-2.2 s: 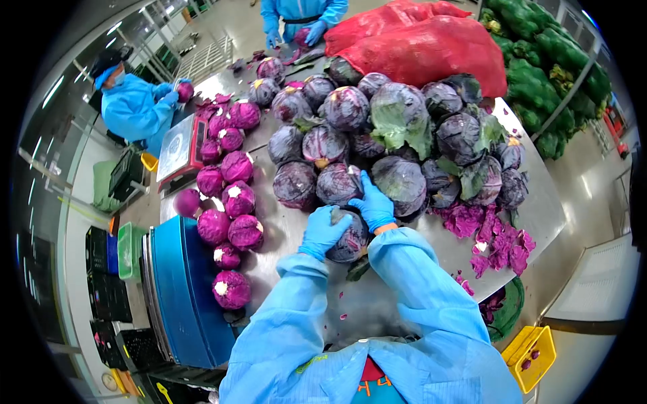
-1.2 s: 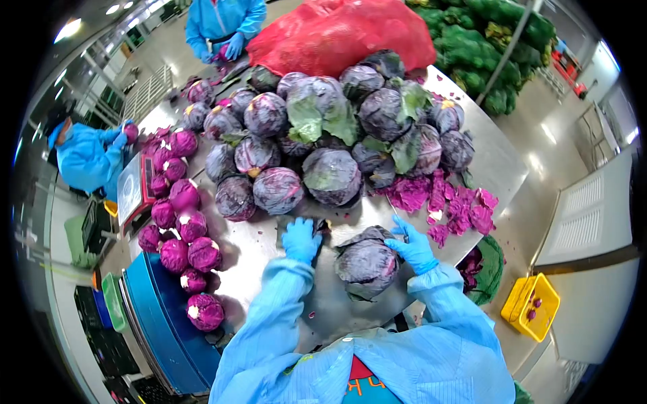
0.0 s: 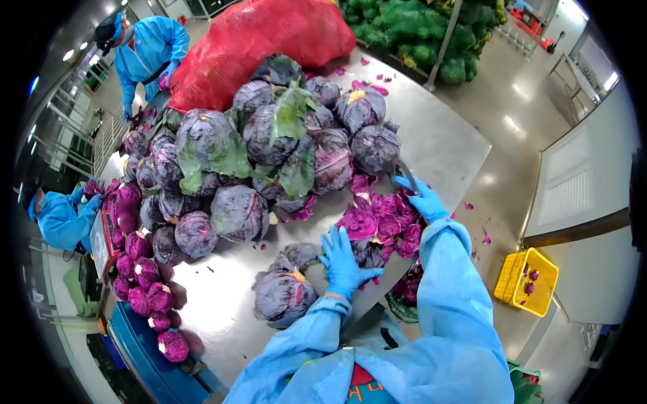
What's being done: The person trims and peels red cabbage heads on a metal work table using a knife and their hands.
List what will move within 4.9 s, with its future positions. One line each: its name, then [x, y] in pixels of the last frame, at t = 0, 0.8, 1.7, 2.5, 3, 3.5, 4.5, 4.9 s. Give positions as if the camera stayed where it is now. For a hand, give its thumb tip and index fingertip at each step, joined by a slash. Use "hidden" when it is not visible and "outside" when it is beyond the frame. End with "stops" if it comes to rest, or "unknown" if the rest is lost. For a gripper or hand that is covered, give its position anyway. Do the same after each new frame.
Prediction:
red cabbage head: [283, 296] [283, 296] [315, 295] [303, 313] [308, 305] [313, 303] [279, 316] [294, 321]
curved knife: [406, 175] [463, 241] [350, 243] [357, 283] [331, 313] hidden hidden hidden
pile of purple leaf scraps: [382, 222] [426, 279] [426, 279] [426, 279] [426, 279] [426, 279] [426, 279] hidden
grey-green outer cabbage leaves: [305, 259] [305, 259] [305, 259] [305, 259] [305, 259] [305, 259] [328, 275] [369, 283]
left hand: [382, 271]/[340, 227] [374, 266]/[368, 253] [325, 325]/[306, 282] [256, 280]/[241, 273] [329, 330]/[288, 296] [331, 325]/[292, 292] [285, 332]/[257, 303] [301, 344]/[275, 305]
right hand: [411, 199]/[403, 177] [456, 260]/[453, 248] [340, 261]/[349, 258] [343, 307]/[351, 287] [338, 331]/[339, 322] [337, 315]/[339, 311] [339, 271]/[340, 262] [403, 275]/[402, 265]

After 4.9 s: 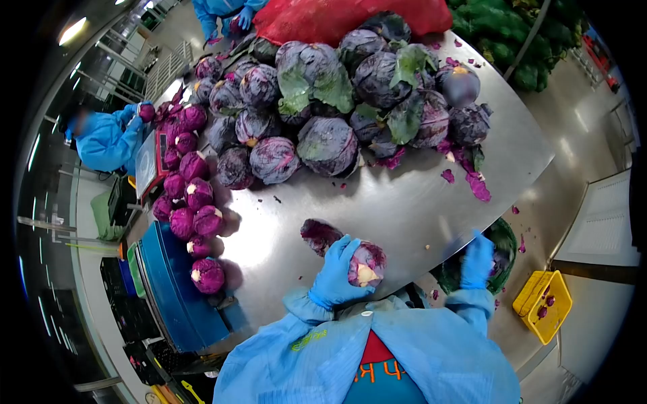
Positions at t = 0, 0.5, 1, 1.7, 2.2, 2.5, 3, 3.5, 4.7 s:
red cabbage head: [362, 265] [334, 271] [404, 235] [401, 244] [413, 255] [413, 261] [418, 264] [372, 246] [391, 263]
curved knife: hidden hidden hidden [418, 233] [429, 245] [434, 239] [442, 230] [477, 251] [489, 239]
grey-green outer cabbage leaves: [450, 239] [503, 258] [503, 258] [503, 258] [503, 258] [503, 258] [503, 258] hidden hidden
dark purple cabbage leaf: [319, 235] [386, 184] hidden hidden hidden hidden hidden hidden hidden
left hand: [371, 288]/[358, 242] [352, 292]/[319, 256] [421, 256]/[406, 212] [409, 275]/[403, 221] [429, 279]/[419, 233] [429, 284]/[416, 240] [433, 287]/[432, 246] [392, 267]/[354, 229] [400, 289]/[404, 250]
right hand: [472, 241]/[473, 232] [353, 207]/[349, 195] [486, 267]/[482, 270] [422, 252]/[431, 236] [432, 253]/[435, 244] [446, 246]/[442, 239] [445, 246]/[442, 246] [485, 246]/[503, 242] [485, 246]/[495, 237]

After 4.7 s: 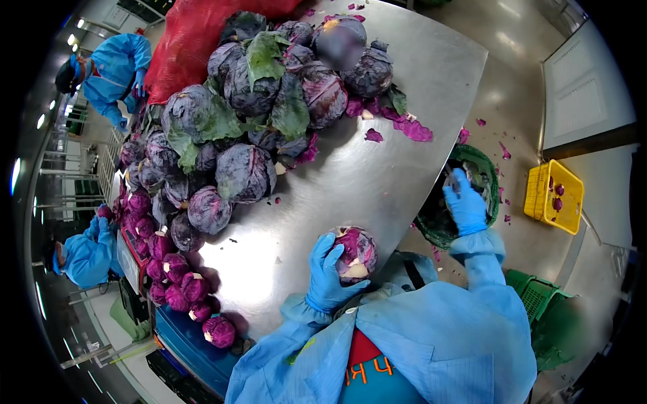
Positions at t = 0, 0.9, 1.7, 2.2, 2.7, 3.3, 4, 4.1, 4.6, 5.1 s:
red cabbage head: [351, 255] [340, 249] [358, 236] [364, 234] [324, 252] [338, 231] [340, 238] [344, 237] [329, 246] [340, 237]
curved knife: [450, 179] hidden hidden hidden [435, 191] [331, 203] [358, 196] [355, 196] [348, 215] [340, 235]
left hand: [367, 281]/[344, 246] [359, 271]/[325, 235] [384, 250]/[333, 217] [392, 245]/[344, 213] [348, 272]/[295, 242] [352, 243]/[317, 209] [352, 260]/[324, 220] [353, 250]/[329, 214] [336, 262]/[313, 226] [337, 238]/[327, 210]
right hand: [448, 188]/[456, 173] [444, 185]/[448, 169] [373, 232]/[372, 205] [372, 208]/[378, 209] [438, 192]/[453, 172] [344, 226]/[337, 204] [355, 228]/[356, 216] [358, 222]/[358, 216] [394, 190]/[396, 180] [356, 255]/[355, 234]

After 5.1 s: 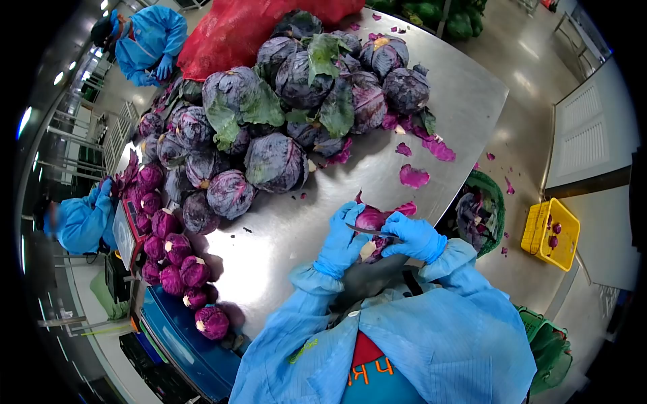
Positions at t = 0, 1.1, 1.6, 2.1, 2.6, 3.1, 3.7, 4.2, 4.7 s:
red cabbage head: [370, 234] [367, 242] [350, 235] [361, 221] [353, 223] [360, 222] [378, 224] [355, 235] [355, 238]
curved knife: [371, 232] [368, 200] [362, 190] [356, 180] [417, 200] [368, 217] [410, 177] hidden hidden
left hand: [367, 235]/[362, 207] [372, 248]/[357, 214] [351, 233]/[327, 219] [369, 243]/[342, 199] [366, 238]/[330, 197] [382, 241]/[345, 201] [396, 238]/[366, 199] [369, 261]/[337, 216] [365, 265]/[336, 222]
right hand: [384, 252]/[385, 233] [369, 224]/[374, 211] [446, 203]/[459, 184] [354, 212]/[357, 196] [413, 219]/[419, 218] [376, 227]/[387, 234] [417, 180]/[422, 191] [391, 206]/[395, 203] [412, 211]/[417, 194]

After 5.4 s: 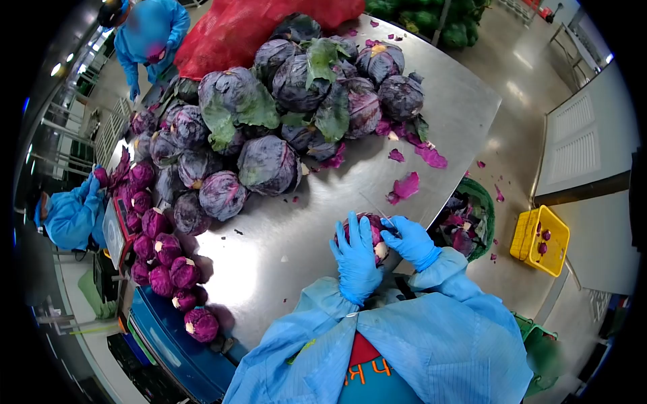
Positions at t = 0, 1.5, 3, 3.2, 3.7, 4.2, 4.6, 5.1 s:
red cabbage head: [366, 239] [320, 241] [344, 233] [350, 237] [355, 233] [354, 228] [356, 231] [355, 236]
curved knife: [377, 210] hidden [357, 233] [355, 235] [358, 217] [353, 208] [356, 211] [366, 218]
left hand: [379, 257]/[363, 219] [321, 245]/[305, 235] [360, 256]/[323, 215] [368, 258]/[326, 217] [375, 248]/[331, 213] [374, 244]/[331, 210] [378, 246]/[335, 213] [373, 253]/[335, 217]
right hand: [380, 234]/[385, 223] [458, 207]/[462, 201] [369, 246]/[371, 259] [362, 248]/[373, 258] [367, 226]/[377, 243] [364, 218]/[374, 227] [367, 221]/[379, 230] [366, 225]/[366, 213]

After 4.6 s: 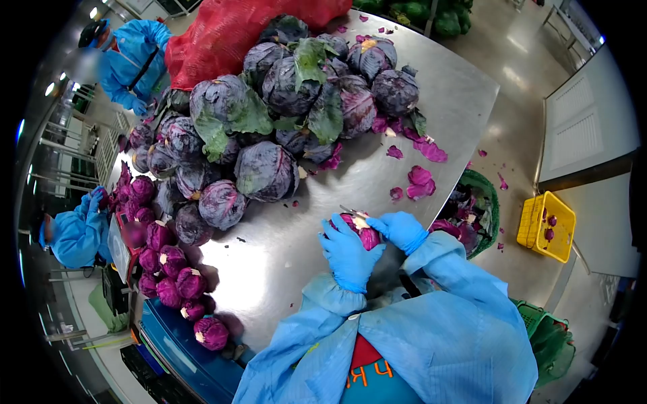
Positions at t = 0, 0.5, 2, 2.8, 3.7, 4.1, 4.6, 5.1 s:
red cabbage head: [357, 233] [356, 239] [335, 254] [322, 257] [329, 256] [339, 254] [321, 264] [325, 261]
curved knife: [356, 213] [366, 219] [353, 229] [322, 223] [323, 218] [324, 216] [325, 224] [326, 231]
left hand: [380, 247]/[334, 217] [375, 255]/[334, 221] [349, 268]/[310, 238] [326, 270]/[306, 235] [335, 276]/[315, 231] [355, 274]/[325, 234] [329, 273]/[303, 245] [340, 269]/[305, 241]
right hand: [368, 222]/[381, 230] [366, 227]/[366, 214] [348, 243]/[348, 233] [333, 245]/[326, 229] [342, 219]/[347, 198] [337, 233]/[342, 227] [377, 226]/[378, 206] [345, 248]/[350, 243]

